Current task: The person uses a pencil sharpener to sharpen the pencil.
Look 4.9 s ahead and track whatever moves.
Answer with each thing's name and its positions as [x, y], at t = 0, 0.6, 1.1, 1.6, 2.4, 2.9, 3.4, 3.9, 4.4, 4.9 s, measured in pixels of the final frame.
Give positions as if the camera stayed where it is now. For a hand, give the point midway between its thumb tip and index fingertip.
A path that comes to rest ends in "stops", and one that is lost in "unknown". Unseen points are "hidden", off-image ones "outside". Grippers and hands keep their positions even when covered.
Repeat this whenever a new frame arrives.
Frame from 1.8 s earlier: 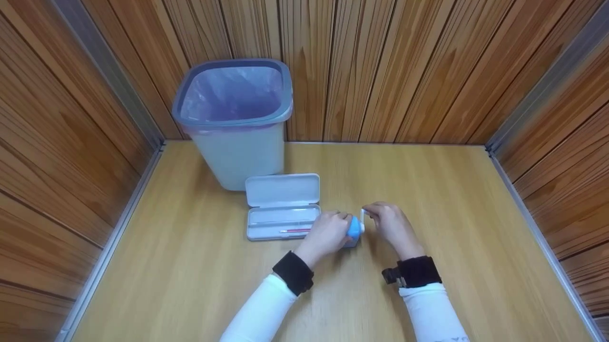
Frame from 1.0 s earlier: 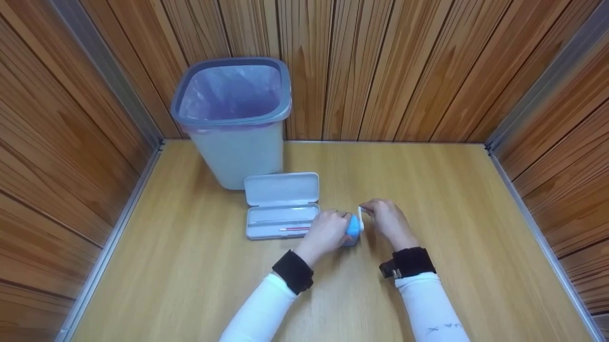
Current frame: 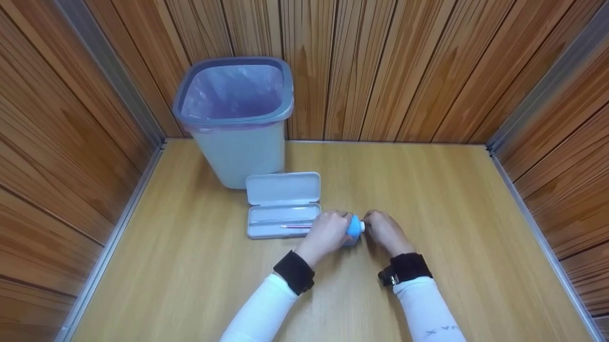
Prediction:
right hand: [369, 226] [367, 238] [366, 244] [369, 246] [372, 246] [374, 242] [373, 233] [372, 221] [372, 213] [370, 210]

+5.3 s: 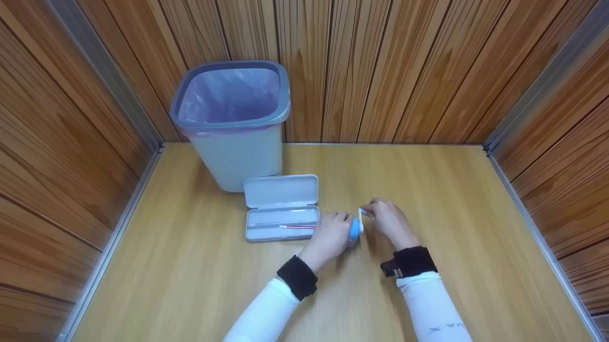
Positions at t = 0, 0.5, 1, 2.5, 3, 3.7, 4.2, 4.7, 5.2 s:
right hand: [367, 212] [366, 220] [369, 228] [367, 250] [371, 247] [371, 234] [370, 219] [369, 216] [368, 213]

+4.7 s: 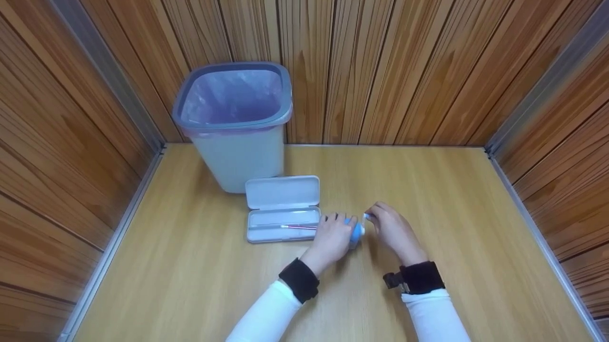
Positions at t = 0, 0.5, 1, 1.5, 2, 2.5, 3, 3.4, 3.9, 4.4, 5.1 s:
right hand: [371, 218] [370, 215] [368, 218] [370, 230] [369, 240] [368, 250] [373, 243] [373, 235] [372, 220] [371, 214] [368, 225]

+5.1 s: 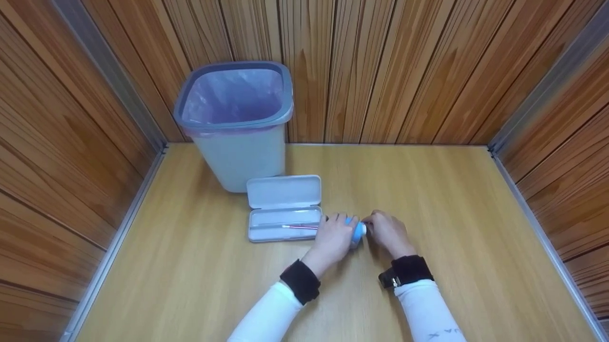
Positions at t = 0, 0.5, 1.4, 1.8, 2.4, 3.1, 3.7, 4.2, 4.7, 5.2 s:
right hand: [369, 225] [372, 238] [369, 250] [374, 247] [374, 229] [372, 216] [370, 215] [370, 222] [372, 236] [369, 249]

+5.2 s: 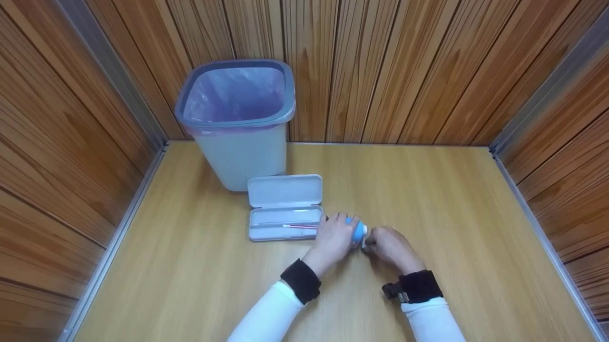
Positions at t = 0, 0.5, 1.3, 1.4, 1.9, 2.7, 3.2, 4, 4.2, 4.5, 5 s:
right hand: [370, 250] [374, 247] [376, 236] [376, 234] [374, 219] [370, 219] [371, 226] [369, 244] [369, 248] [372, 250] [376, 235]

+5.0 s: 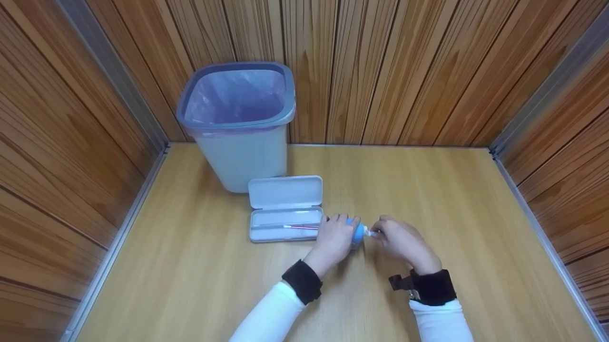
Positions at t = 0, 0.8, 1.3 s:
right hand: [376, 236] [371, 217] unknown

